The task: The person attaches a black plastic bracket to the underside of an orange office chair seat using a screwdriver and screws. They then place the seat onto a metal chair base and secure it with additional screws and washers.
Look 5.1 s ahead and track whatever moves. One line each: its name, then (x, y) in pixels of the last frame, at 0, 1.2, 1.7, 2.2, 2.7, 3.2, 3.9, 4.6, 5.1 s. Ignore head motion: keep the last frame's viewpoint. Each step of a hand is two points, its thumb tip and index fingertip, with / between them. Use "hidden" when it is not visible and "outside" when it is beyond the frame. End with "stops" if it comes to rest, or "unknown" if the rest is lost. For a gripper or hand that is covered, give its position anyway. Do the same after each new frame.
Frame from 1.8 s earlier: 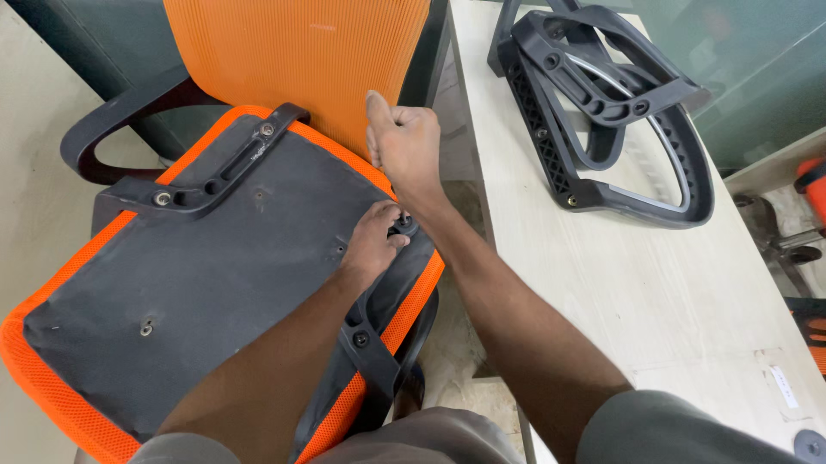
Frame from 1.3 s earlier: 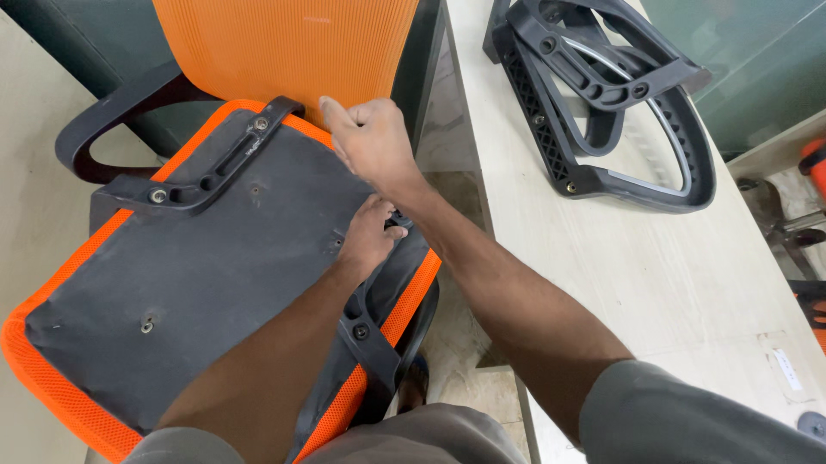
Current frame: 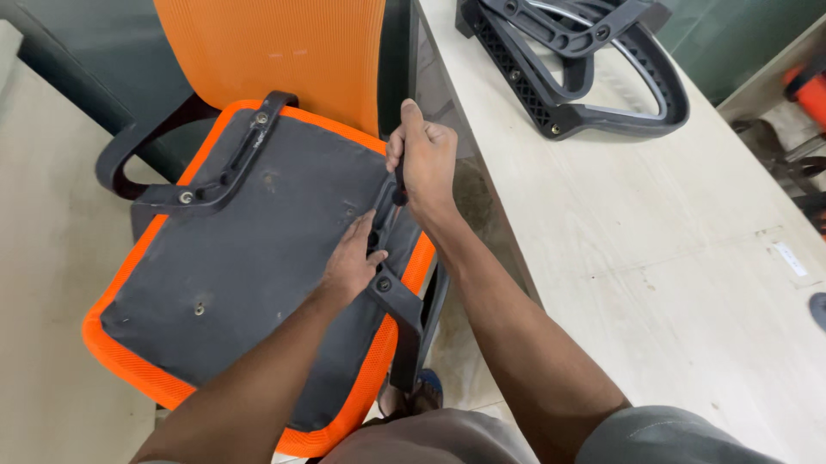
orange chair seat with black armrest brackets: (258, 264) (374, 302) (394, 324) (409, 326) (410, 326) (407, 322) (411, 315) (410, 311) (416, 314)
black-handled screwdriver: (401, 184) (428, 231) (449, 160) (438, 140) (429, 132) (420, 123) (414, 127) (407, 125) (376, 119)
left hand: (386, 253)/(370, 207) (341, 257)/(342, 202) (363, 252)/(383, 197) (381, 255)/(390, 205) stops
right hand: (410, 99)/(398, 154) (452, 174)/(457, 186) (486, 114)/(488, 124) (457, 108)/(466, 111) (454, 75)/(449, 102) (429, 68)/(428, 102) (449, 59)/(429, 91) (436, 37)/(422, 80) (348, 69)/(369, 112)

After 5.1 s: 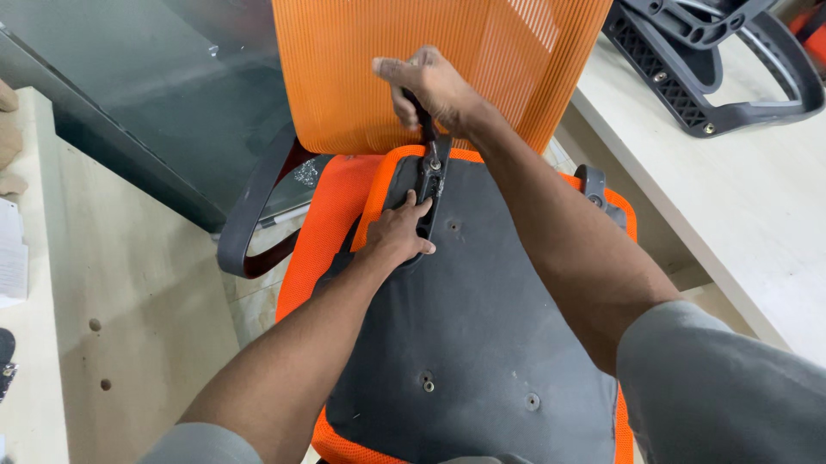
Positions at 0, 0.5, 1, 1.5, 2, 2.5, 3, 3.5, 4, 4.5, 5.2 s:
orange chair seat with black armrest brackets: (480, 309) (477, 309) (498, 321) (496, 338) stops
black-handled screwdriver: (423, 120) (494, 133) (490, 193) (436, 240) (422, 246) (416, 256) (415, 262) (418, 263) (418, 265) (419, 268) (428, 269)
left hand: (432, 252)/(429, 197) (429, 254)/(425, 201) (416, 300)/(417, 244) (405, 299)/(403, 266) (410, 293)/(399, 258) (389, 306)/(390, 268) stops
right hand: (386, 68)/(415, 113) (551, 61)/(541, 89) (555, 99)/(531, 136) (451, 154)/(443, 193) (439, 159)/(434, 211) (431, 176)/(426, 227) (428, 189)/(421, 239) (439, 191)/(431, 238) (430, 193)/(427, 241) (437, 198)/(434, 246) (449, 199)/(440, 247)

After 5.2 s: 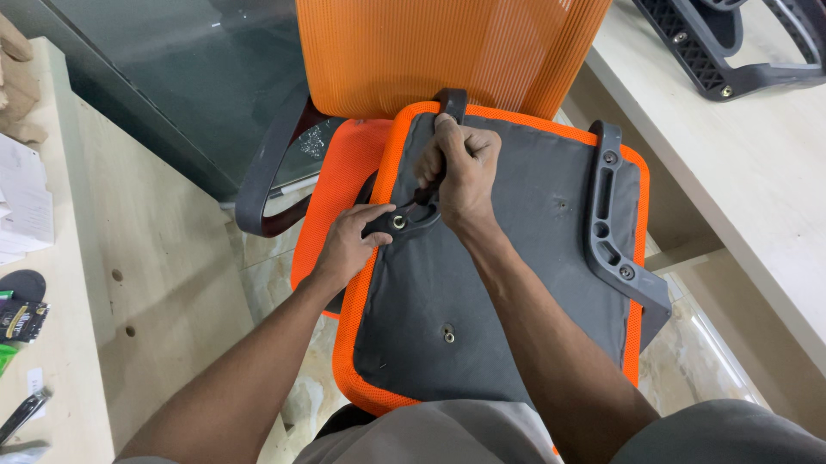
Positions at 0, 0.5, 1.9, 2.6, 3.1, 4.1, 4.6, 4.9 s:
black-handled screwdriver: (427, 189) (411, 183) (380, 186) (398, 183) (407, 187) (393, 190) (377, 193) (438, 181)
right hand: (445, 116)/(439, 166) (416, 118)/(409, 171) (340, 153)/(379, 195) (362, 132)/(382, 187) (394, 118)/(393, 165) (361, 123)/(378, 176) (345, 161)/(373, 207) (458, 99)/(460, 149)

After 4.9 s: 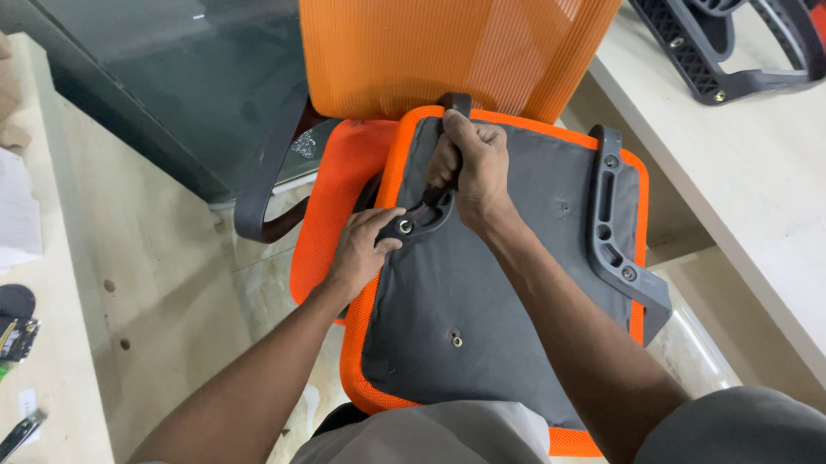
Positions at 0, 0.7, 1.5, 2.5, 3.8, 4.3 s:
orange chair seat with black armrest brackets: (501, 267) (530, 281) (516, 270) hidden hidden hidden
black-handled screwdriver: (435, 189) (544, 239) (754, 341) outside outside outside
left hand: (401, 245)/(401, 209) (468, 248)/(478, 209) (654, 308)/(661, 299) (788, 437)/outside outside outside
right hand: (452, 110)/(455, 158) (612, 228)/(592, 239) (759, 358)/(740, 346) outside outside outside

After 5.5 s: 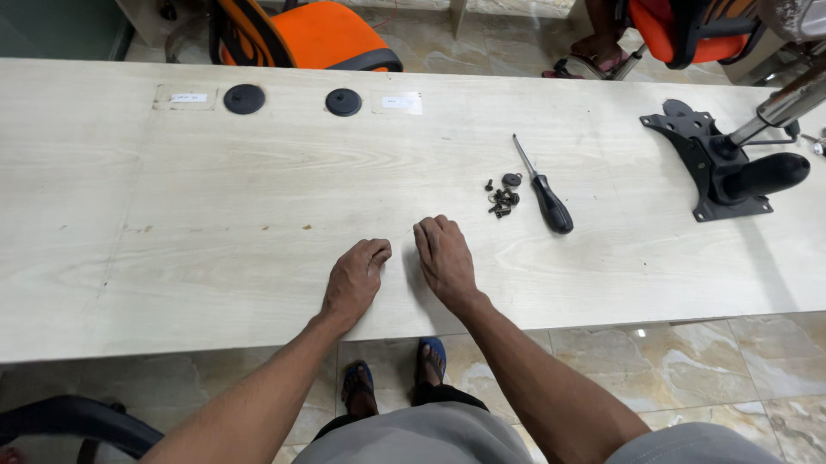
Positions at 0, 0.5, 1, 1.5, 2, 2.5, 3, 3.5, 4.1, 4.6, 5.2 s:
orange chair seat with black armrest brackets: hidden outside outside outside outside outside outside outside outside outside (63, 7)
left hand: (386, 254)/(386, 253) (232, 318)/(232, 310) outside outside outside outside outside outside outside outside outside
right hand: (416, 228)/(421, 235) (247, 303)/(246, 291) (40, 427)/(30, 398) outside outside outside/(31, 325) (118, 273)/(150, 295) (184, 230)/(201, 252) (245, 133)/(259, 160) (272, 16)/(282, 43) outside

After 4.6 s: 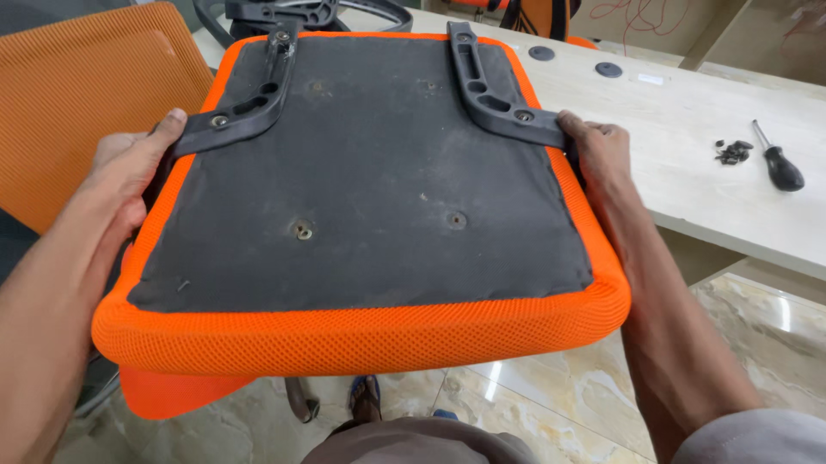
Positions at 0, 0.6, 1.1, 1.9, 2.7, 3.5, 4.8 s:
orange chair seat with black armrest brackets: (372, 174) (454, 117) (433, 104) (430, 97) (420, 95) (431, 109) (411, 101)
left hand: (176, 116)/(188, 142) (282, 57)/(284, 75) (317, 45)/(316, 65) (313, 51)/(306, 80) (288, 94)/(282, 144) (271, 182)/(276, 165) (397, 110)/(399, 80)
right hand: (560, 116)/(555, 136) (648, 70)/(643, 96) (654, 100)/(650, 129) (642, 85)/(642, 113) (629, 150)/(616, 198) (580, 255)/(618, 227) (471, 130)/(496, 89)

